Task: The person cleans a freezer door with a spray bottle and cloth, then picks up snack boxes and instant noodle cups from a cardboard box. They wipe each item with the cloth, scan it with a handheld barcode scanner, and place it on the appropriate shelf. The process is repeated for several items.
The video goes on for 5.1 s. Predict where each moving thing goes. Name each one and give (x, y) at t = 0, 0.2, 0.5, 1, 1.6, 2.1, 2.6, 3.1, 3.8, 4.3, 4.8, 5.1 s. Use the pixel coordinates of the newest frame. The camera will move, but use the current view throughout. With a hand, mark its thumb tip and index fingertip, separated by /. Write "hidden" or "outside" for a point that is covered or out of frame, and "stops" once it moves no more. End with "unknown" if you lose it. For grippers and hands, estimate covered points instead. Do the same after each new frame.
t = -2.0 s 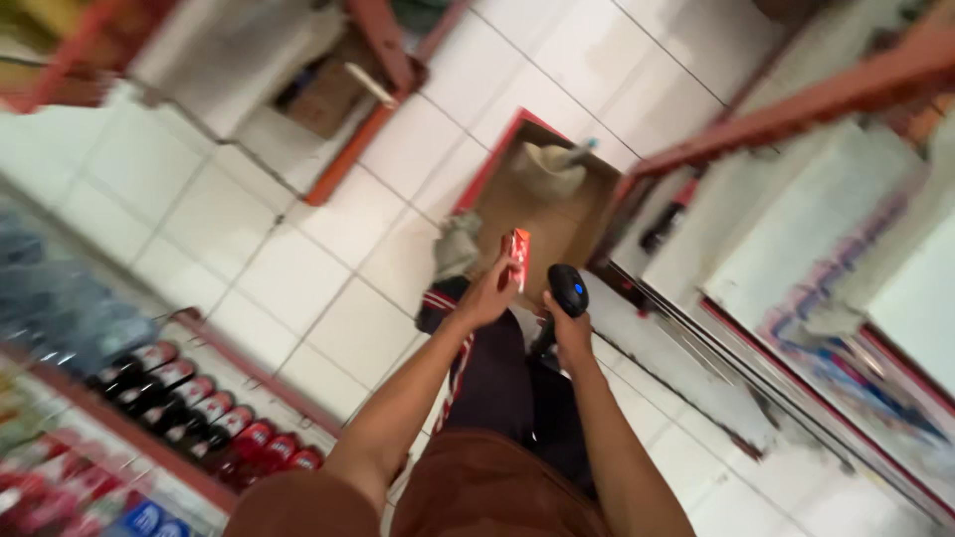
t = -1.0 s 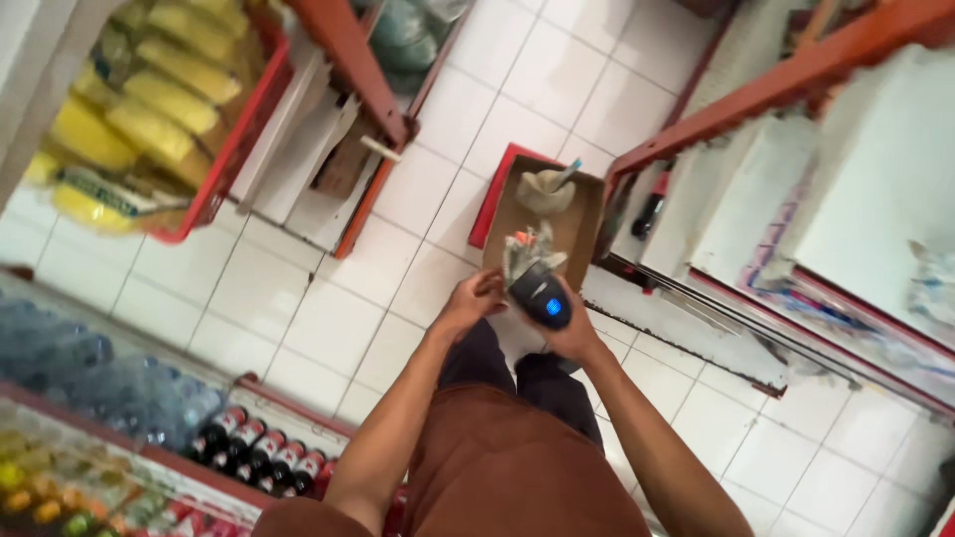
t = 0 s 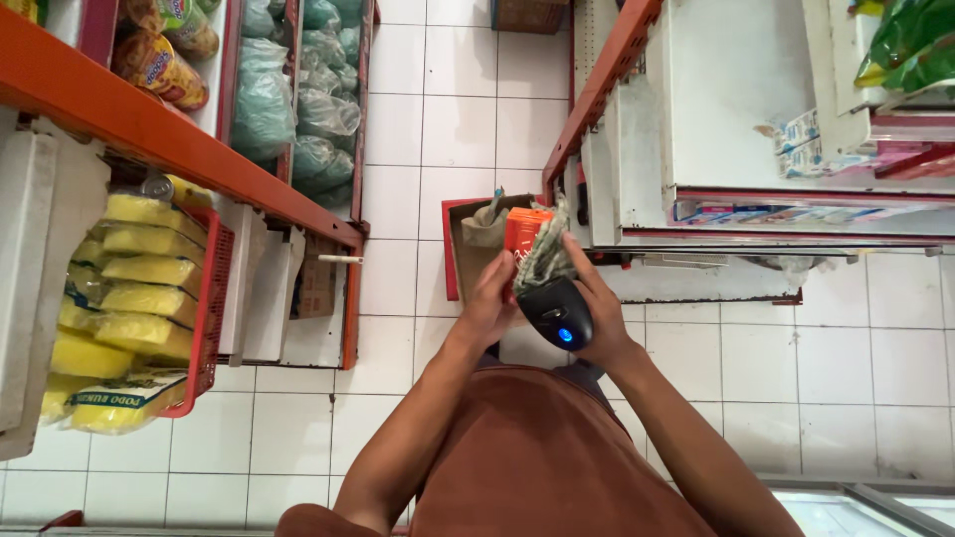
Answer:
red-orange snack box: (525, 239) (501, 232) (496, 246) (473, 261) (508, 287) (559, 290) (821, 285) outside outside outside stops
black handheld barcode scanner: (557, 313) (540, 329) (539, 327) (530, 333) (581, 330) (641, 331) (832, 352) outside outside outside outside (840, 256)
grey-green checkered cloth: (546, 249) (530, 264) (537, 265) (521, 265) (519, 323) (551, 326) (706, 281) (852, 223) hidden hidden (823, 221) (694, 291)
left hand: (508, 252)/(534, 243) (482, 237)/(519, 228) (478, 238)/(509, 229) (454, 256)/(497, 249) (502, 278)/(519, 289) (550, 284)/(566, 288) (796, 309)/(809, 264) outside outside outside/(936, 187) outside/(954, 202) (788, 269)/(785, 264)
right hand: (548, 310)/(551, 281) (534, 327)/(544, 290) (540, 323)/(547, 292) (527, 358)/(529, 292) (586, 362)/(579, 323) (633, 357)/(640, 319) (798, 360)/(837, 332) (939, 288)/outside outside outside outside (807, 265)/(806, 248)

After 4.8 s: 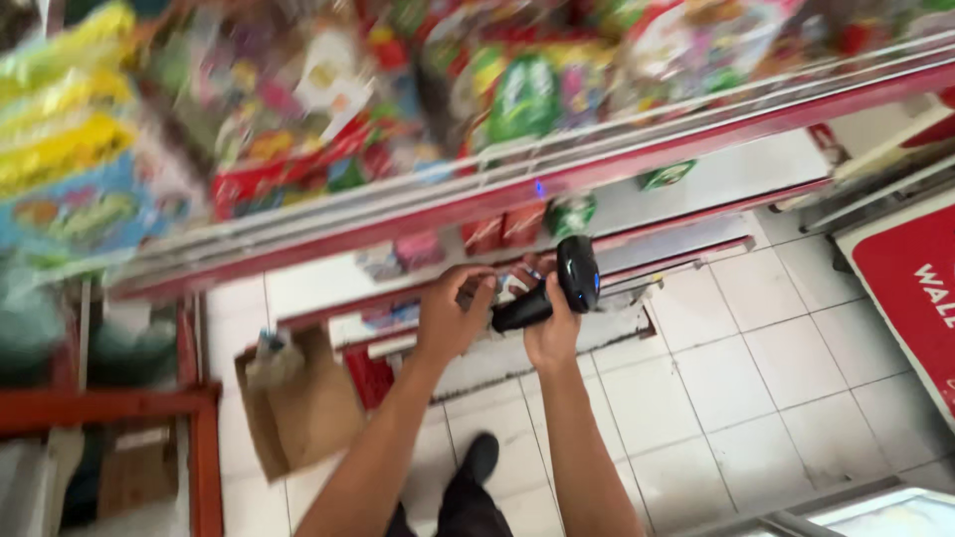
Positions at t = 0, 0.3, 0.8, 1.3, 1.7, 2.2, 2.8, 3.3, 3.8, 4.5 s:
black handheld barcode scanner: (575, 276) (458, 339) (298, 443) (255, 439) (271, 396) (271, 400) (262, 387) (260, 350) (253, 258) (254, 164)
grey-green checkered cloth: (500, 291) (413, 391) (318, 458) (304, 392) (304, 392) (304, 392) (287, 375) (276, 341) (255, 246) (242, 131)
shallow cardboard tray: (301, 400) (301, 400) (301, 400) (301, 400) (301, 400) (290, 395) (284, 381) (280, 345) (272, 255) (270, 167)
red plastic crate: (367, 376) (367, 376) (367, 376) (367, 376) (367, 376) (250, 387) (250, 383) (249, 345) (242, 258) (321, 152)
blue spray bottle: (272, 348) (272, 348) (272, 348) (272, 348) (272, 348) (272, 348) (265, 333) (267, 299) (259, 211) (263, 133)
beige cloth: (275, 368) (275, 368) (275, 368) (275, 368) (275, 368) (275, 368) (267, 352) (269, 319) (262, 232) (261, 153)
left hand: (491, 281)/(490, 272) (369, 378)/(373, 371) (240, 450)/(245, 444) (213, 475)/(218, 466) (243, 437)/(228, 415) (256, 446)/(245, 422) (246, 425)/(239, 402) (239, 389)/(236, 360) (234, 306)/(231, 285) (237, 172)/(228, 161)
right hand: (552, 279)/(551, 259) (430, 356)/(431, 338) (289, 464)/(300, 467) (250, 452)/(257, 460) (271, 414)/(285, 395) (287, 435)/(304, 411) (290, 432)/(306, 408) (291, 392)/(307, 370) (281, 300)/(294, 282) (285, 198)/(298, 184)

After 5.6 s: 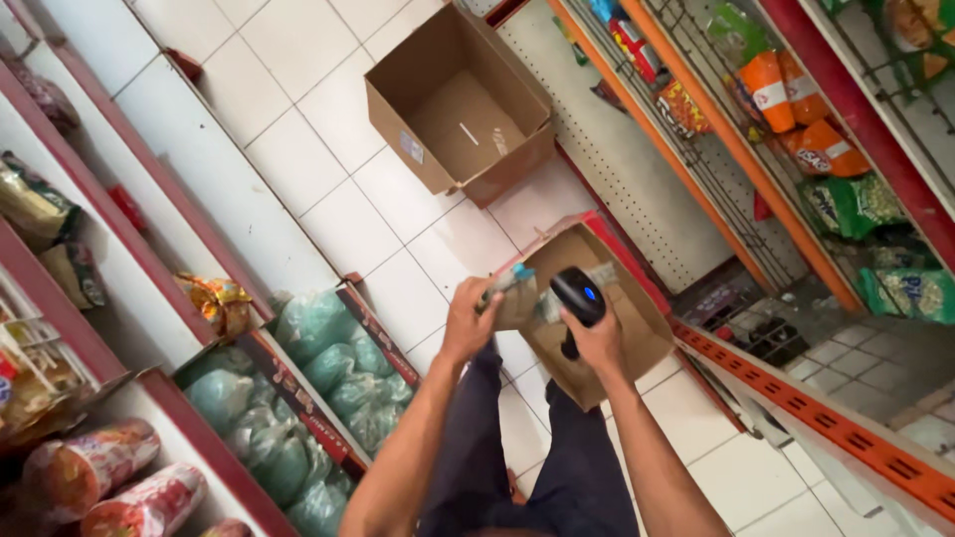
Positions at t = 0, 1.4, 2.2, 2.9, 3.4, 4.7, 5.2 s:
black handheld barcode scanner: (577, 297) (533, 324) (520, 300) (562, 282) (567, 277) (594, 306) (595, 340)
grey-green checkered cloth: (594, 279) (594, 279) (581, 311) (626, 286) (625, 273) (641, 288) (629, 310)
shallow cardboard tray: (585, 312) (585, 312) (585, 312) (648, 210) (641, 209) (672, 243) (672, 243)
blue spray bottle: (515, 283) (522, 286) (548, 353) (584, 325) (581, 314) (604, 279) (590, 292)
beige cloth: (512, 303) hidden hidden hidden hidden (571, 274) (567, 289)
left hand: (499, 295)/(495, 280) (543, 360)/(519, 277) (537, 340)/(537, 330) (582, 318)/(577, 307) (588, 311)/(579, 291) (571, 325)/(584, 280) (585, 357)/(580, 329)
right hand: (561, 310)/(586, 285) (567, 339)/(560, 307) (592, 354)/(594, 341) (636, 286)/(637, 282) (649, 269)/(651, 260) (613, 293)/(614, 281) (627, 322)/(620, 314)

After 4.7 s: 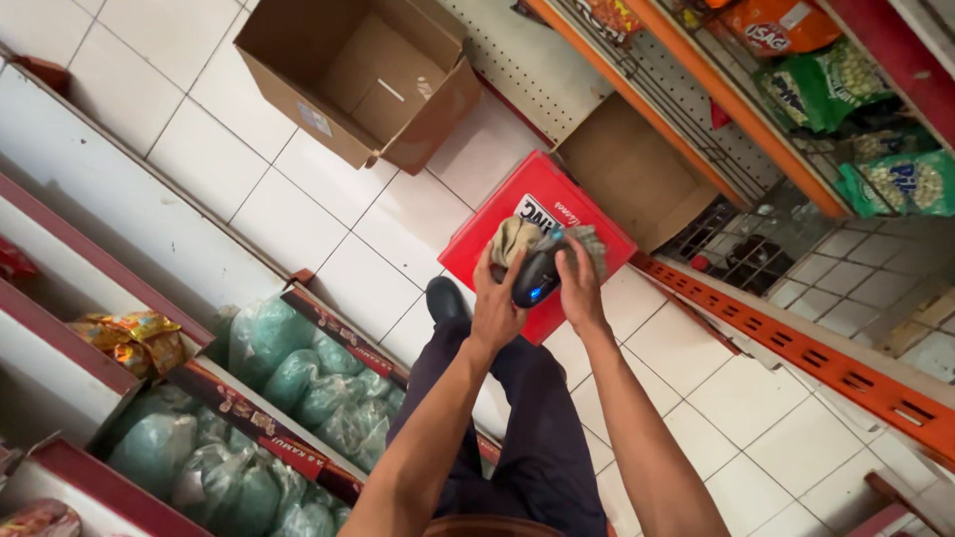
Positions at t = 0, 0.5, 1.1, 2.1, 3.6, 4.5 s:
black handheld barcode scanner: (537, 276) (549, 312) (571, 283) (384, 321) outside outside
grey-green checkered cloth: (583, 248) (575, 266) (577, 245) (383, 285) outside outside
red plastic crate: (537, 231) (537, 231) (529, 252) (354, 297) outside outside
blue spray bottle: (548, 240) (538, 253) (534, 228) (340, 274) outside outside
beige cloth: (510, 242) (512, 253) (510, 241) (326, 292) (12, 3) outside
left hand: (520, 300)/(522, 247) (543, 331)/(533, 301) (571, 318)/(548, 301) (390, 355)/(362, 347) (45, 28)/(16, 2) outside
right hand: (563, 254)/(565, 239) (587, 282)/(580, 273) (591, 282)/(605, 255) (446, 316)/(425, 279) outside outside

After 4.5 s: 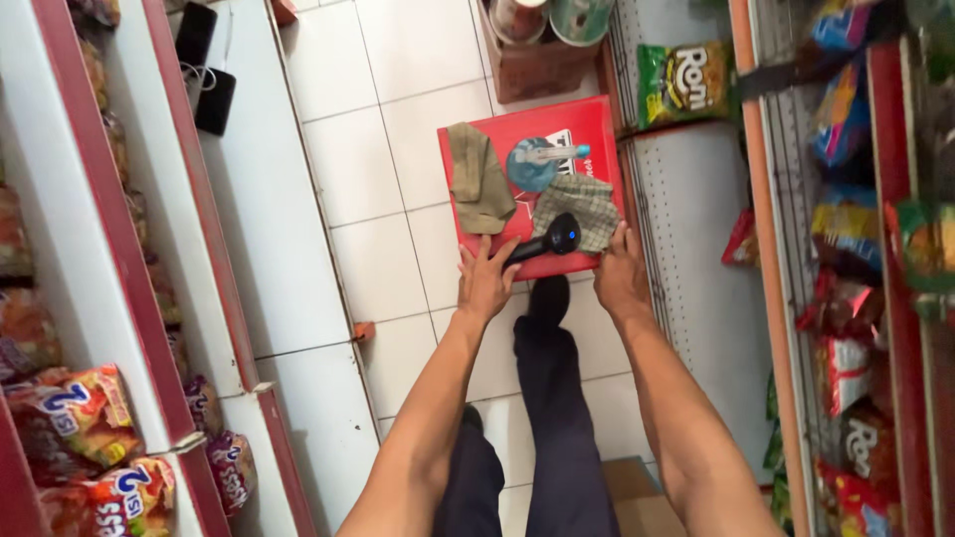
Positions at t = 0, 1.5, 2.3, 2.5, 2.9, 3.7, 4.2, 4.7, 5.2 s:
black handheld barcode scanner: (560, 236) (573, 165) (573, 165) (573, 165) (573, 165) (573, 165) hidden hidden hidden
grey-green checkered cloth: (580, 209) (585, 115) (585, 115) (585, 115) (605, 142) (676, 77) outside hidden hidden
red plastic crate: (531, 189) (552, 150) stops
blue spray bottle: (537, 161) (549, 117) stops
beige cloth: (477, 179) (484, 120) stops
mint green instant noodle cup: hidden outside outside (425, 78) (510, 175) (543, 175) (448, 58) hidden hidden
left hand: (517, 267)/(515, 236) outside outside (440, 72)/(405, 37) (526, 173)/(490, 135) (547, 170)/(520, 147) (439, 24)/(470, 2) unknown
right hand: (599, 265)/(613, 231) outside outside (479, 115)/(488, 115) (555, 167)/(563, 162) (673, 120)/(682, 120) (470, 25)/outside unknown

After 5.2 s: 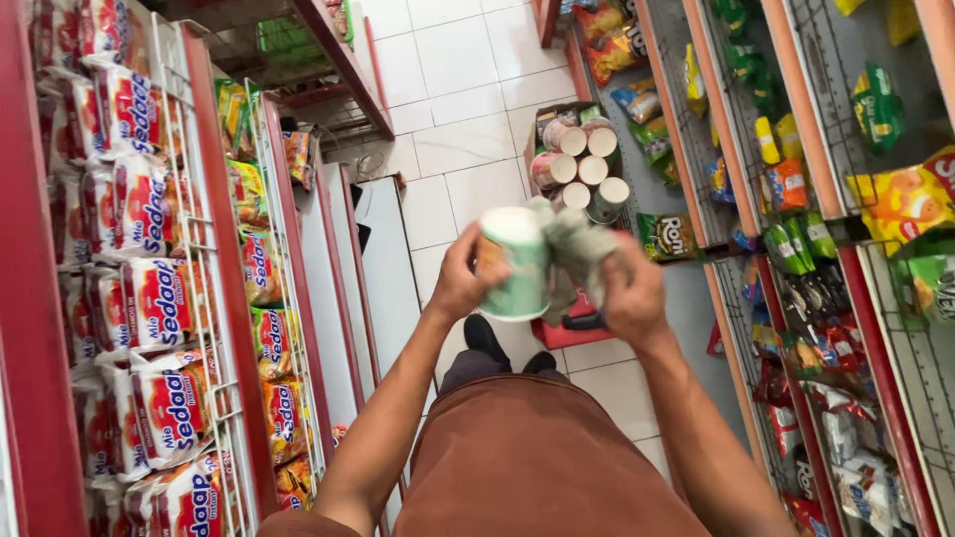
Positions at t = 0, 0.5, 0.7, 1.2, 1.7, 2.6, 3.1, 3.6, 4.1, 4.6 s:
grey-green checkered cloth: (577, 257) (522, 230) (542, 232) (587, 279) (606, 301) (582, 347) (569, 361) (552, 361) (530, 361) (499, 361)
mint green instant noodle cup: (513, 263) (477, 251) (468, 234) (515, 266) (509, 329) (584, 326) (577, 338) (593, 346) (564, 354) (562, 353)
left hand: (506, 271)/(500, 219) (438, 237)/(463, 198) (415, 230)/(466, 207) (480, 280)/(501, 251) (484, 332)/(522, 290) (589, 328)/(558, 312) (581, 342)/(552, 319) (578, 341)/(566, 313) (580, 352)/(521, 312) (584, 358)/(521, 303)
right hand: (602, 253)/(591, 231) (522, 229)/(511, 212) (565, 218)/(551, 204) (599, 281)/(588, 262) (598, 348)/(586, 329) (604, 321)/(627, 316) (611, 326)/(628, 307) (619, 338)/(617, 306) (594, 349)/(594, 329) (639, 367)/(622, 331)

